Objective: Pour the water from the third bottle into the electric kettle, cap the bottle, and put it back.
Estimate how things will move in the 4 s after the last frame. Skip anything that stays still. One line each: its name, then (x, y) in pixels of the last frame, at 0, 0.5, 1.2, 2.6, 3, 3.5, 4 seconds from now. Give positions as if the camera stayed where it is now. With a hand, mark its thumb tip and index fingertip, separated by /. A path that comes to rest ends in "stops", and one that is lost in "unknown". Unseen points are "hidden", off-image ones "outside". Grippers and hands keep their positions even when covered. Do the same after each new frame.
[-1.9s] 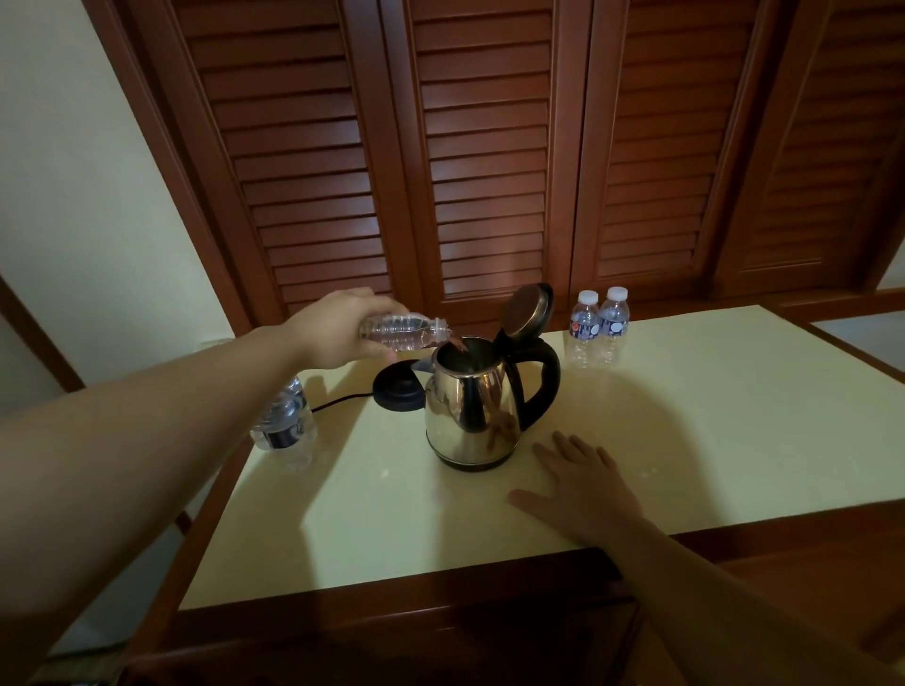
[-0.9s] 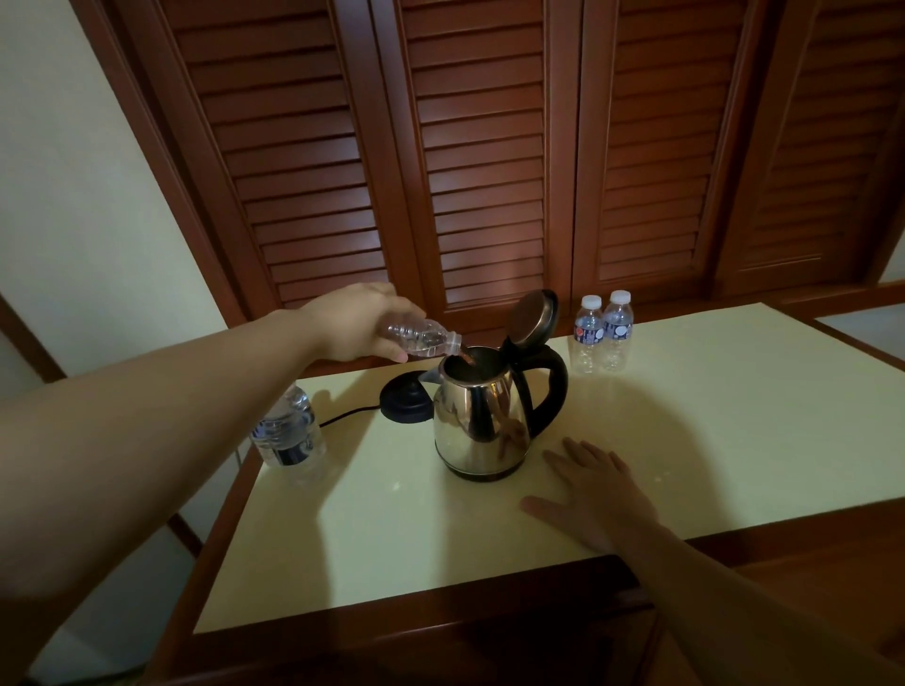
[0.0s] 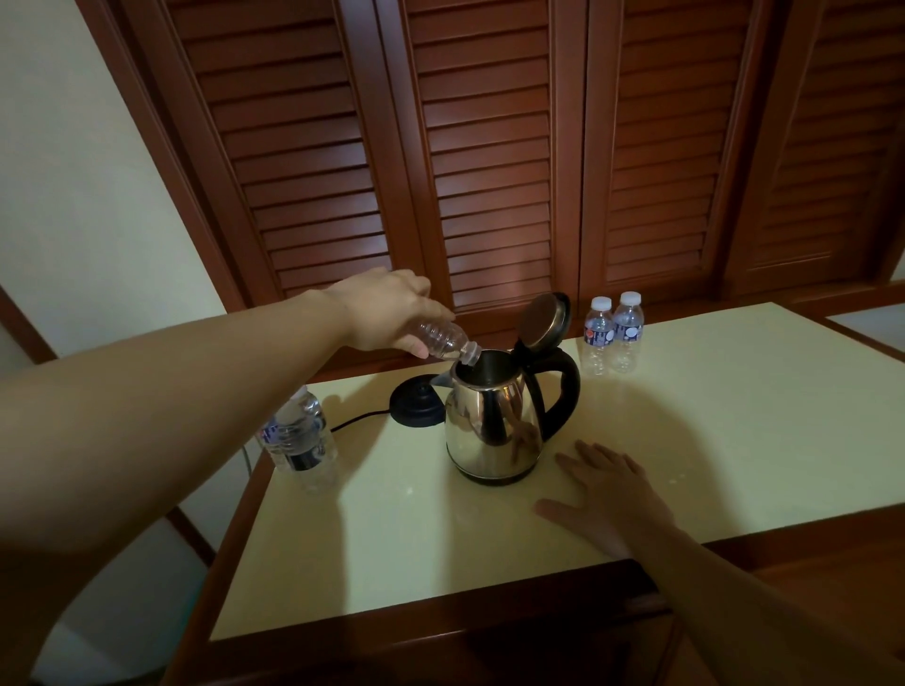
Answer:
clear unlabeled plastic bottle: (436, 334) (419, 345) (376, 491) (529, 486) (626, 462) (675, 408) (662, 367)
white bottle cap: hidden hidden hidden (581, 465) (690, 443) (715, 380) (670, 330)
left hand: (432, 349)/(456, 307) (426, 369)/(421, 319) (385, 519)/(379, 469) (547, 512)/(533, 458) (638, 491)/(613, 436) (680, 434)/(652, 401) (677, 394)/(636, 365)
right hand: (542, 499)/(557, 447) (539, 499)/(556, 447) (452, 527)/(462, 501) (561, 458)/(567, 459) (650, 436)/(656, 446) (706, 399)/(716, 402) (704, 417)/(705, 402)

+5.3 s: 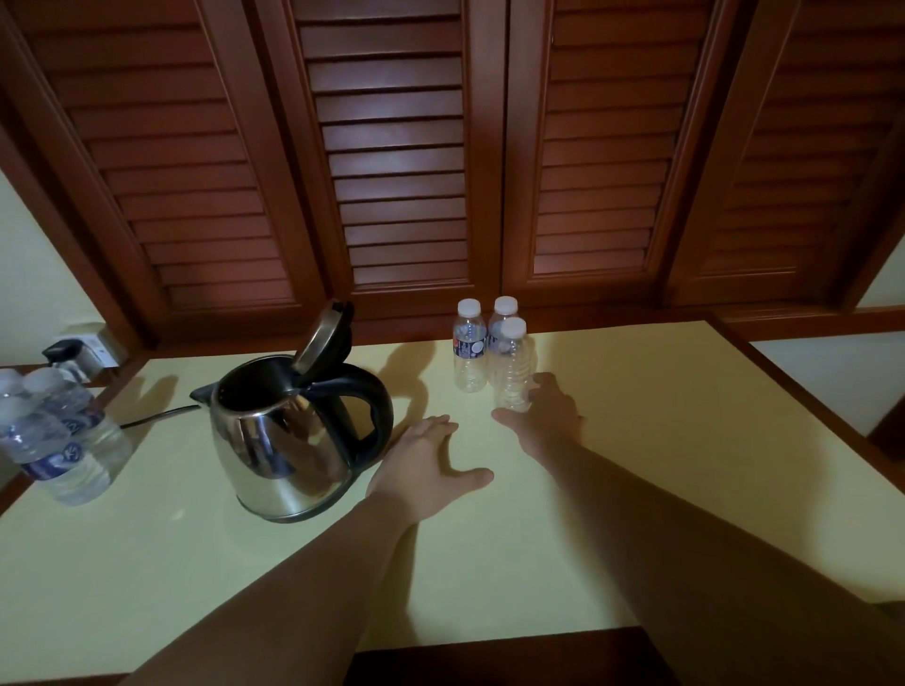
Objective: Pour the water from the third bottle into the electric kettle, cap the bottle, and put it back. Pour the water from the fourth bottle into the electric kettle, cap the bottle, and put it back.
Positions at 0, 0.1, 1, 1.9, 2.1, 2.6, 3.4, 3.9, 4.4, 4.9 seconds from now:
plastic bottle with blue label: (55, 455) (55, 455) (55, 455) (56, 444) (96, 469) (135, 509) (131, 514) (126, 503) (131, 382) (175, 363)
white bottle cap: (13, 409) (13, 409) (13, 409) (36, 407) (80, 427) (87, 439) (102, 463) (159, 504) (206, 539) (246, 568)
left hand: (488, 470)/(454, 416) (484, 472)/(454, 417) (134, 613)/(161, 565) (64, 462)/(46, 448) (97, 501)/(86, 473) (115, 555)/(129, 500) (113, 560)/(126, 504) (133, 538)/(119, 500) (141, 403)/(140, 356) (174, 401)/(189, 344)
right hand: (492, 411)/(531, 384) (494, 417)/(541, 385) (175, 610)/(205, 545) (108, 615)/(186, 526) (99, 542)/(160, 490) outside/(55, 470) (53, 477)/(56, 450) (189, 598)/(222, 543) (304, 566)/(368, 481) (312, 560)/(369, 481)

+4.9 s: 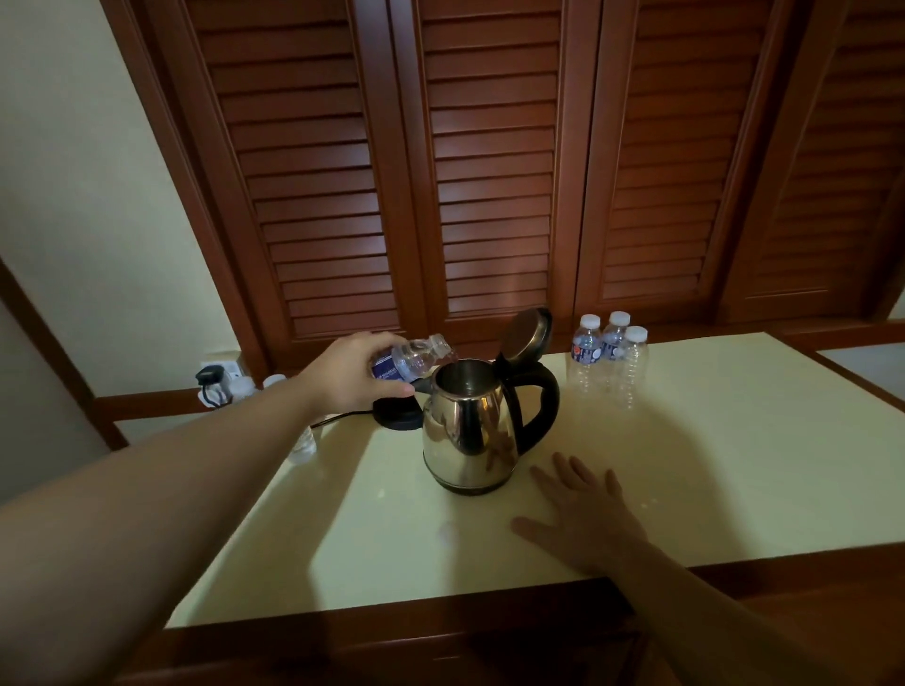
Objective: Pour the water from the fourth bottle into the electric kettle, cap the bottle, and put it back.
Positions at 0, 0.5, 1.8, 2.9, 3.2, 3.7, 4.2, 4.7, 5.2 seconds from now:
plastic bottle with blue label: (400, 364) (392, 356) (398, 339) (418, 338) (410, 339) (360, 412) (336, 487) (374, 489) (483, 486)
white bottle cap: (447, 530) (447, 530) (447, 530) (447, 530) (447, 530) (442, 511) (437, 490) (431, 465) (527, 460)
left hand: (413, 390)/(413, 348) (396, 381)/(406, 334) (398, 365)/(420, 320) (414, 360)/(444, 323) (413, 362)/(430, 322) (382, 433)/(373, 405) (360, 503)/(355, 458) (400, 511)/(401, 460) (507, 508)/(501, 458)
right hand: (516, 516)/(534, 461) (517, 516)/(535, 461) (520, 516)/(535, 462) (521, 514)/(536, 462) (518, 511)/(534, 461) (496, 514)/(516, 484) (425, 515)/(439, 522) (428, 471)/(426, 451) (528, 449)/(542, 467)

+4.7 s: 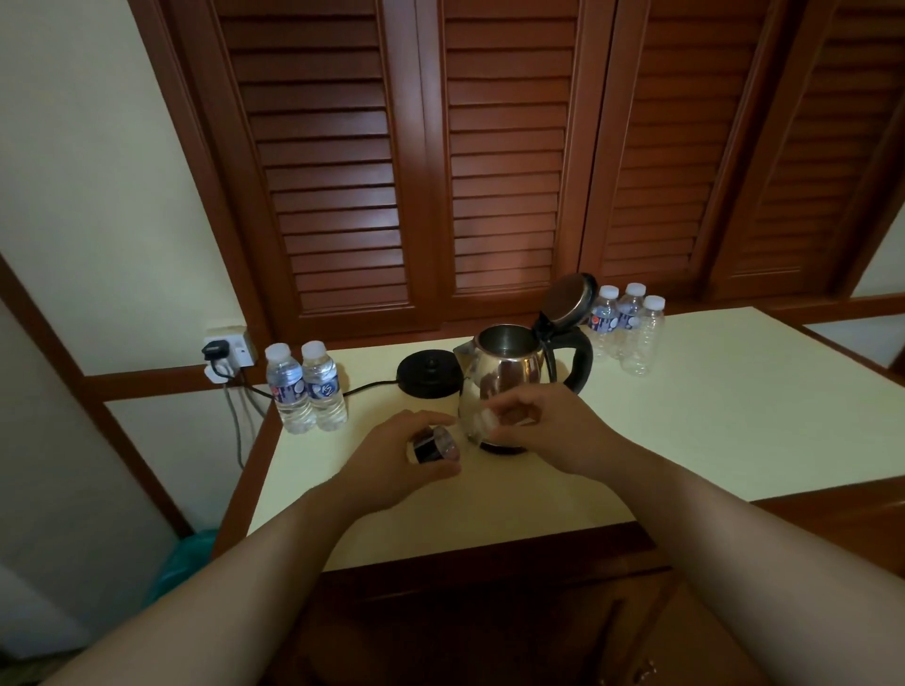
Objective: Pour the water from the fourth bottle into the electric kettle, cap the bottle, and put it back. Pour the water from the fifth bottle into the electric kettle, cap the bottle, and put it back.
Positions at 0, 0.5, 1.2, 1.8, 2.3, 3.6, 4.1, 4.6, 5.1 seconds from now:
plastic bottle with blue label: (440, 443) (536, 434) (657, 396) (634, 357) (623, 338) stops
plastic bottle with blue and red label: (288, 388) (288, 388) (288, 388) (288, 388) (288, 388) (288, 388) (286, 387) (292, 415) (377, 446)
white bottle cap: (488, 420) (575, 413) (679, 368) (629, 325) (623, 308) stops
white bottle cap: (277, 352) (277, 352) (277, 352) (277, 352) (277, 352) (277, 352) (276, 351) (283, 377) (318, 387)
left hand: (457, 465)/(453, 418) (565, 457)/(553, 413) (688, 414)/(645, 379) (650, 362)/(623, 350) (634, 350)/(611, 336) (369, 500)/(360, 481) (309, 412)/(270, 380) (317, 430)/(298, 403) (395, 473)/(381, 442)
right hand: (489, 425)/(482, 407) (580, 403)/(591, 420) (702, 385)/(701, 400) (690, 407)/(682, 382) (689, 406)/(682, 381) (411, 489)/(412, 465) (392, 489)/(396, 447) (393, 491)/(398, 446) (341, 404)/(384, 408)

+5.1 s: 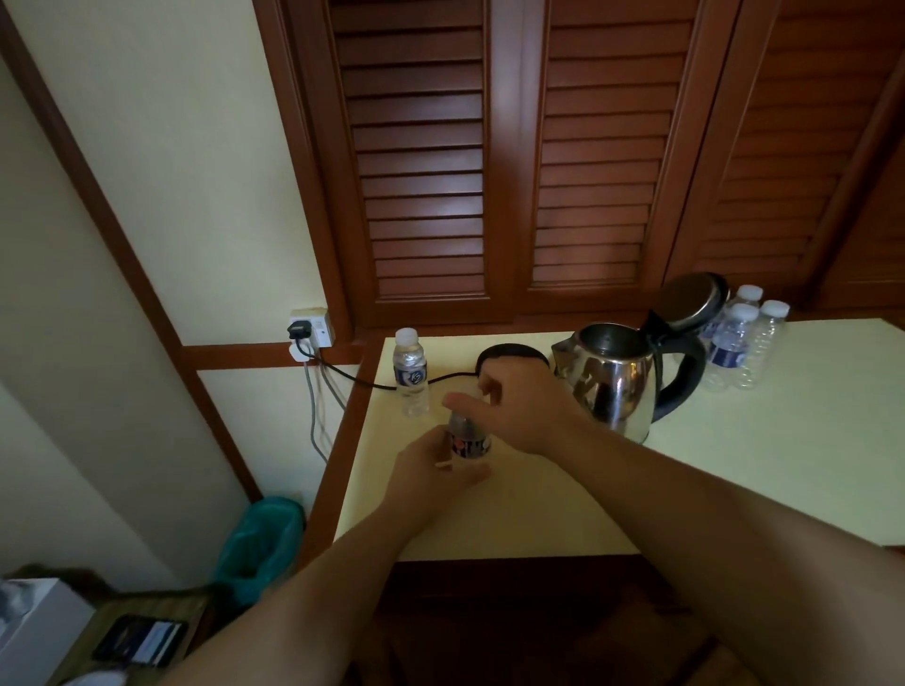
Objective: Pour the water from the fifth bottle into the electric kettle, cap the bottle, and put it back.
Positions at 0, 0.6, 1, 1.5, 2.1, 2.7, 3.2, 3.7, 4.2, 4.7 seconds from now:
plastic bottle with blue and red label: (468, 440) (473, 438) (471, 438) (472, 438) (529, 349) (545, 326) (540, 314) (542, 312) (554, 313) (567, 304)
white bottle cap: (416, 375) (471, 394) (484, 380) hidden hidden (550, 482) stops
left hand: (487, 469)/(472, 436) (488, 466)/(474, 439) (489, 468)/(474, 438) (494, 459)/(471, 420) (553, 364)/(538, 340) (554, 350)/(556, 302) (547, 336)/(550, 286) (549, 337)/(556, 282) (554, 339)/(577, 295) (571, 324)/(588, 281)
right hand: (447, 396)/(486, 402) (461, 403)/(440, 372) (481, 376)/(464, 361) (546, 486)/(537, 457) (658, 476)/(669, 428) (659, 475)/(666, 428) (661, 474)/(667, 427) (661, 474)/(667, 428) (662, 474)/(669, 429) (668, 473)/(669, 429)

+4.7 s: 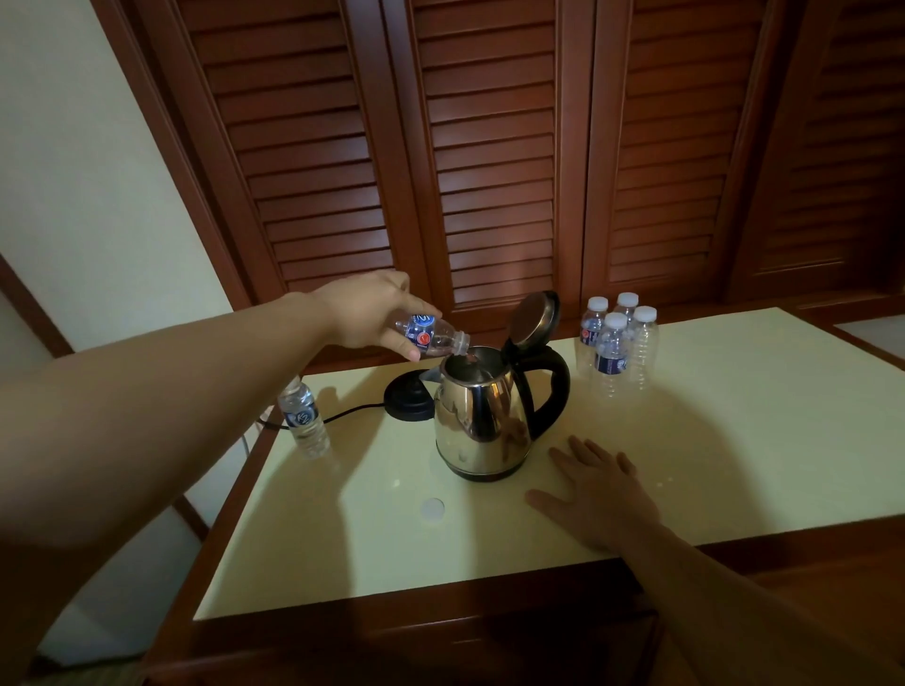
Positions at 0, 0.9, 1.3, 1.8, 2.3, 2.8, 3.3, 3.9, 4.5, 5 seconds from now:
plastic bottle with blue and red label: (421, 334) (429, 338) (399, 372) (344, 468) (344, 481) (366, 473) (443, 475) (589, 454) (641, 398) (647, 389)
white bottle cap: (433, 509) (433, 509) (426, 494) (417, 475) (408, 455) (415, 461) (492, 459) (620, 436) (625, 363) (634, 353)
left hand: (420, 354)/(442, 309) (429, 360)/(443, 313) (408, 391)/(397, 362) (357, 488)/(352, 447) (345, 502)/(347, 457) (370, 494)/(379, 445) (459, 499)/(457, 450) (610, 476)/(593, 429) (657, 407)/(623, 392) (637, 447)/(594, 414)
right hand: (533, 489)/(551, 441) (534, 488)/(552, 441) (531, 488)/(550, 441) (427, 521)/(445, 497) (394, 463)/(403, 448) (414, 473)/(407, 446) (493, 467)/(492, 455) (623, 432)/(634, 441) (709, 441)/(714, 433) (646, 427)/(657, 397)

